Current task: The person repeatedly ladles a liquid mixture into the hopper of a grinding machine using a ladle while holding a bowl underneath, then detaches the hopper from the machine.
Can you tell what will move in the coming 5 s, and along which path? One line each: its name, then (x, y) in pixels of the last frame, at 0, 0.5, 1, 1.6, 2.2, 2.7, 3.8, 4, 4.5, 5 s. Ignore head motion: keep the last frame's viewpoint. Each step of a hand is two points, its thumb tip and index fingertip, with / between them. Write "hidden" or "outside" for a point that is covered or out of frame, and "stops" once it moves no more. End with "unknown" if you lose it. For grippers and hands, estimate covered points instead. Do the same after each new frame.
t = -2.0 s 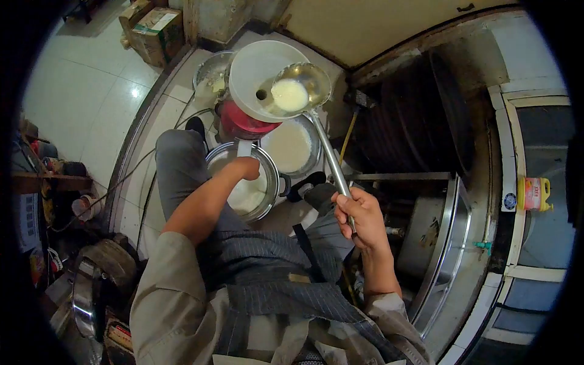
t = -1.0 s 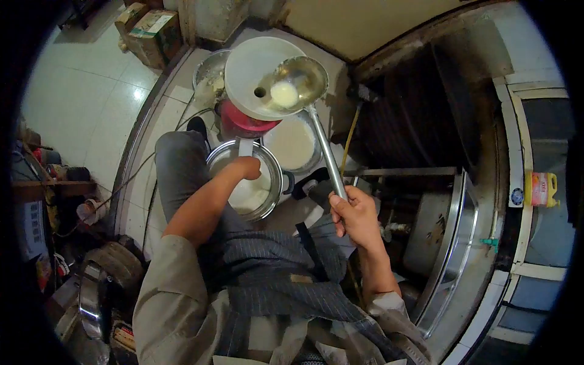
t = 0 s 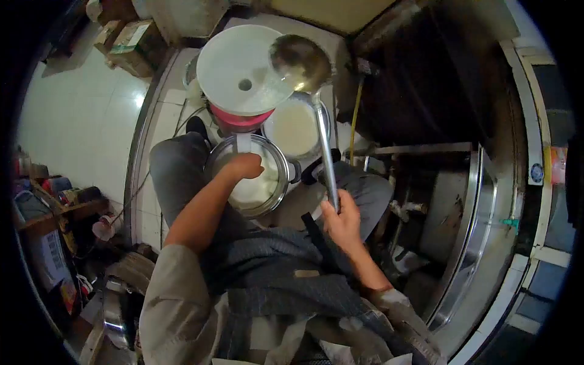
long-handled steel ladle: (317, 103) (324, 130) (309, 124) (298, 123) (331, 127) (366, 116) (279, 114) (281, 116) stops
left hand: (261, 170)/(254, 168) (270, 172)/(262, 169) (272, 173)/(270, 167) (269, 170)/(265, 167) (259, 170)/(252, 166) (259, 170)/(253, 165) (258, 171)/(253, 167) (258, 170)/(253, 167) (253, 169)/(253, 167) (253, 170)/(252, 169)
right hand: (324, 204)/(328, 200) (315, 155)/(321, 154) (299, 148)/(301, 151) (297, 154)/(298, 157) (344, 169)/(339, 175) (405, 188)/(393, 197) (343, 202)/(332, 209) stops

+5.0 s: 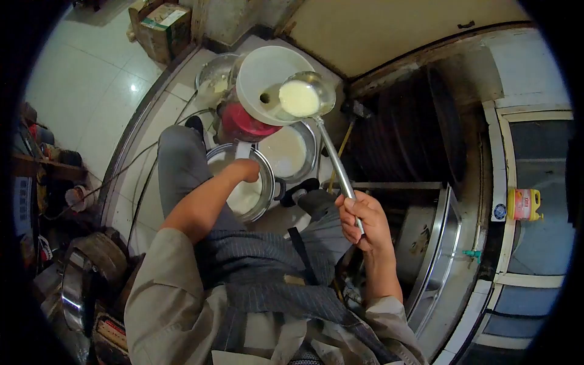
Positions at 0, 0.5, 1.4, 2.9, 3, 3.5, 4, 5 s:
long-handled steel ladle: (320, 125) (321, 125) (321, 124) (321, 119) (319, 119) (320, 120) (327, 150) (295, 145)
left hand: (252, 177)/(250, 176) (252, 177)/(250, 176) (251, 177)/(250, 175) (252, 178)/(250, 176) (252, 178)/(250, 176) (254, 180)/(249, 178) (262, 185)/(254, 181) (270, 189)/(265, 185)
right hand: (349, 198)/(340, 204) (348, 198)/(340, 203) (344, 198)/(338, 202) (334, 193)/(333, 195) (333, 193)/(331, 196) (326, 205)/(328, 202) (313, 190)/(316, 190) (289, 166)/(290, 169)

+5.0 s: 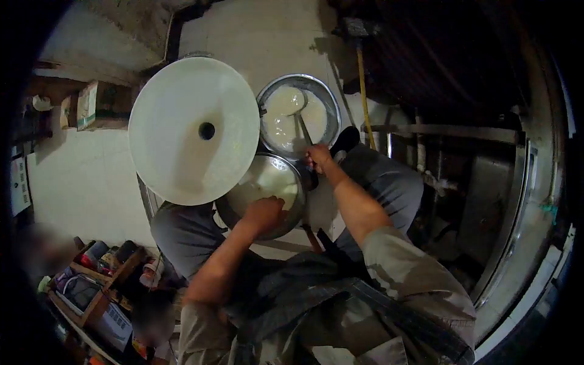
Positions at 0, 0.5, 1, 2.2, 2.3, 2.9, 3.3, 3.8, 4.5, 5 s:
long-handled steel ladle: (299, 118) (296, 132) (331, 169) (229, 271) (228, 270) (233, 265) (233, 263) (233, 260) (233, 257) (233, 253)
left hand: (285, 213)/(279, 206) (277, 207)/(272, 202) (269, 205)/(261, 198) (261, 206)/(260, 201) stops
right hand: (305, 147)/(307, 152) (311, 170)/(309, 175) (356, 212)/(353, 218) (338, 329)/(331, 324) (335, 329)/(330, 323) (331, 324)/(328, 317) unknown

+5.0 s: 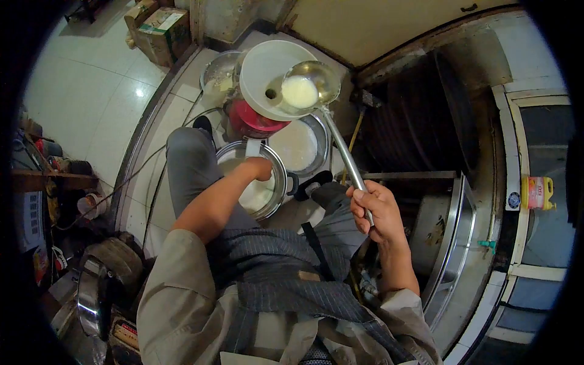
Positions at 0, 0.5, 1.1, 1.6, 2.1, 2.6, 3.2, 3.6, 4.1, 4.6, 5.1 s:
long-handled steel ladle: (328, 117) (328, 116) (328, 114) (329, 114) (327, 113) (351, 131) (324, 130) (320, 125) (324, 128) (314, 87) (312, 84)
right hand: (357, 191)/(351, 195) (355, 191)/(350, 194) (353, 190)/(350, 195) (351, 194)/(348, 194) (341, 202)/(344, 197) (335, 172)/(337, 174) (316, 149)/(317, 153) (317, 143)/(317, 146) (323, 151)/(324, 155) (336, 123)/(336, 118) (326, 111)/(327, 109)

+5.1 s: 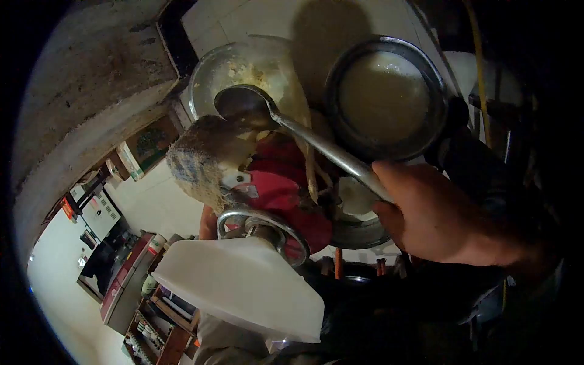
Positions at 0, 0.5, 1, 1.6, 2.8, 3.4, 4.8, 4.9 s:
long-handled steel ladle: (290, 125) (277, 139) (353, 117) (433, 118) (430, 231) outside outside outside
left hand: (216, 204)/(212, 193) (220, 207)/(216, 196) (226, 215)/(224, 204) (298, 307)/(300, 298) (346, 243)/(345, 232) (347, 241)/(347, 230) (342, 247)/(343, 237) (343, 246)/(344, 236)
right hand: (377, 208)/(381, 187) (373, 213)/(386, 199) (415, 231)/(415, 222) (424, 181)/(432, 172) (432, 264)/(437, 264) outside outside outside

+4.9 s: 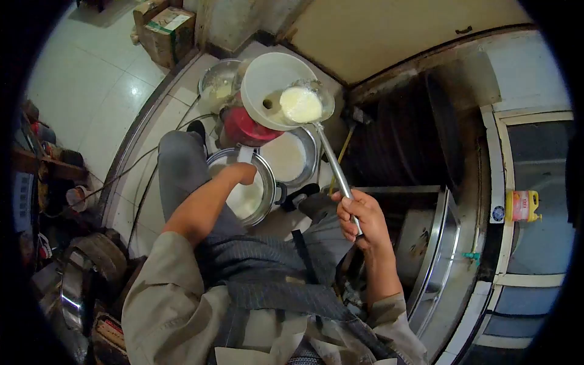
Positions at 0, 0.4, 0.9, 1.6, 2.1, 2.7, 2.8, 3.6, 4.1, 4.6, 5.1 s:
long-handled steel ladle: (320, 130) (322, 131) (321, 133) (322, 132) (321, 131) (318, 130) (315, 131) (328, 153) (308, 166) (290, 148) (305, 152)
left hand: (248, 179)/(247, 178) (247, 179)/(248, 179) (247, 179)/(247, 179) (247, 180)/(247, 179) (246, 180)/(247, 179) (247, 181)/(246, 181) (249, 182)/(247, 181) (255, 160)/(252, 157) (259, 166)/(254, 165) (259, 171)/(252, 171) (256, 175)/(248, 173)
right hand: (346, 200)/(338, 199) (346, 200)/(338, 199) (344, 200)/(337, 199) (342, 203)/(335, 200) (338, 205)/(333, 201) (327, 211)/(326, 203) (323, 212)/(324, 206) (315, 186)/(316, 186) (298, 182)/(301, 183) (285, 171)/(287, 173) (302, 182)/(300, 184)

